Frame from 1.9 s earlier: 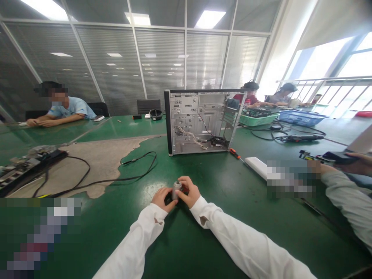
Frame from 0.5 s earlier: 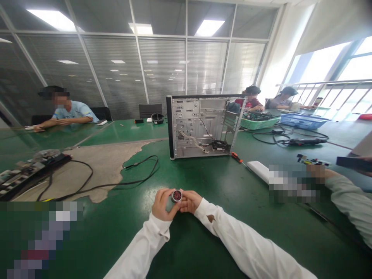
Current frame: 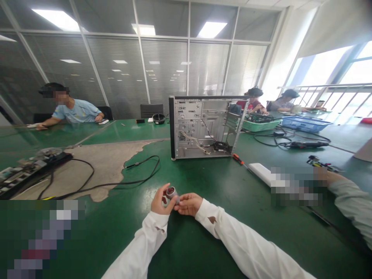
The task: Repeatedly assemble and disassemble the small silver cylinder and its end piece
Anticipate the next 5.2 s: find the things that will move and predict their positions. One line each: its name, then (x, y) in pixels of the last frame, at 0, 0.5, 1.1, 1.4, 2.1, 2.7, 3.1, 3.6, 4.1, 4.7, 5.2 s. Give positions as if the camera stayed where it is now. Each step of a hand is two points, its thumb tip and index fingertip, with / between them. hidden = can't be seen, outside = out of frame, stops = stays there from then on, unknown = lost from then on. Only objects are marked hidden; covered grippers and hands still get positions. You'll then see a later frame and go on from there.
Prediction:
small silver cylinder: (173, 195) (173, 193) (176, 196) stops
small dark end piece: hidden hidden (177, 193) (178, 194) (177, 197) (178, 195) (179, 196) (188, 184) (187, 184) (184, 194) (186, 195)
left hand: (175, 196)/(169, 185) (174, 195)/(168, 193) (178, 203)/(175, 194) (179, 203)/(177, 194) (180, 206)/(176, 197) (180, 208)/(178, 197) (180, 208)/(178, 196) stops
right hand: (180, 203)/(177, 200) (182, 197)/(181, 189) (181, 203)/(178, 189) (181, 201)/(180, 189) (180, 203)/(181, 192) (179, 198)/(179, 197) (180, 194)/(179, 194) (190, 184)/(188, 183) (188, 182)/(186, 182) (187, 198)/(183, 195) (197, 194)/(187, 186)

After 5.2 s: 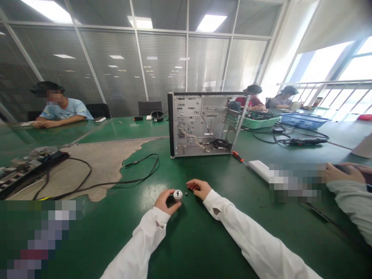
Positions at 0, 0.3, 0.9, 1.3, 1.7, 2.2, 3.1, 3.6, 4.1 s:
small silver cylinder: (178, 196) (177, 196) (178, 196) (177, 197) (177, 196) (177, 195) (189, 202) (309, 205) (310, 208)
left hand: (178, 204)/(176, 193) (178, 204)/(176, 193) (178, 204)/(176, 193) (178, 204)/(176, 193) (178, 204)/(177, 193) (178, 204)/(176, 194) (172, 208)/(179, 198) (173, 204)/(179, 196) (173, 204)/(178, 197)
right hand: (197, 192)/(187, 184) (196, 192)/(187, 185) (197, 193)/(187, 186) (196, 193)/(186, 187) (196, 193)/(186, 187) (196, 192)/(186, 186) (189, 209)/(186, 194) (296, 201)/(314, 196) (291, 204)/(308, 194)

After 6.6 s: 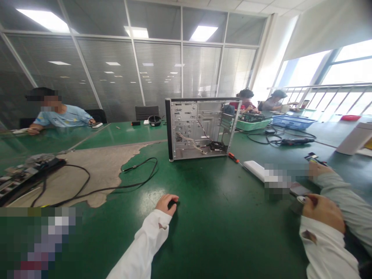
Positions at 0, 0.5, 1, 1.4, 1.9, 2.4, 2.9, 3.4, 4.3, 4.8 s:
small silver cylinder: hidden hidden hidden (274, 186) (187, 196) (178, 195) stops
small dark end piece: hidden hidden hidden hidden (187, 192) (178, 190) (179, 190) (178, 191) (177, 191) hidden

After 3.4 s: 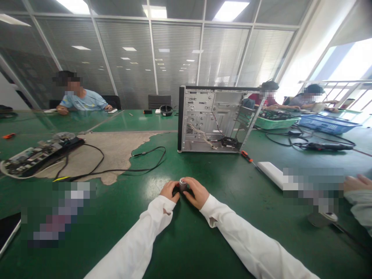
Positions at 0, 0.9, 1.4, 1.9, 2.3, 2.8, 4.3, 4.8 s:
left hand: (176, 194)/(181, 185) (176, 194)/(181, 185) (180, 196)/(182, 183) (186, 196)/(184, 182) (186, 195)/(185, 184) (182, 189)/(177, 179) (184, 193)/(183, 187) (183, 196)/(183, 188)
right hand: (187, 193)/(182, 181) (187, 192)/(182, 180) (185, 186)/(189, 177) (186, 179)/(184, 186) (186, 181)/(183, 188) (186, 184)/(182, 192) (189, 195)/(182, 180) (186, 195)/(181, 182)

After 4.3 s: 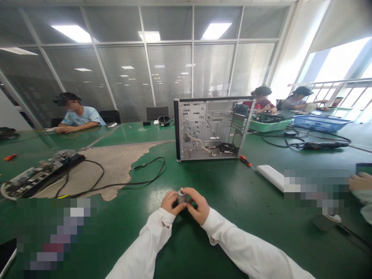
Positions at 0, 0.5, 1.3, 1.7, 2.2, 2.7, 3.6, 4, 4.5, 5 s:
small dark end piece: hidden (185, 196) (185, 196) (183, 195) (184, 194) (192, 187) (191, 196) stops
right hand: (190, 206)/(182, 190) (187, 205)/(181, 193) (190, 192)/(188, 189) (186, 197)/(182, 194) (185, 195)/(183, 194) (194, 189)/(194, 186) (193, 201)/(191, 195) (202, 194)/(194, 192) (202, 194)/(194, 193) (193, 201)/(190, 197)

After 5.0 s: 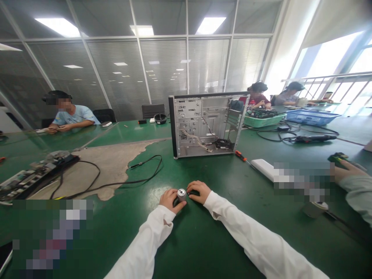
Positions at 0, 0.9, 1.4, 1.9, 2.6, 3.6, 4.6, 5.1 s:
small silver cylinder: (182, 195) (185, 202) (260, 219) (328, 223) stops
small dark end piece: (189, 194) (189, 194) (189, 194) (189, 194) (189, 194) hidden (325, 208) (326, 210)
left hand: (185, 203)/(182, 195) (185, 213)/(187, 200) (181, 207)/(184, 196) stops
right hand: (190, 197)/(187, 194) (184, 209)/(179, 193) (256, 226)/(256, 206) (318, 224)/(346, 212) (193, 199)/(190, 190) unknown

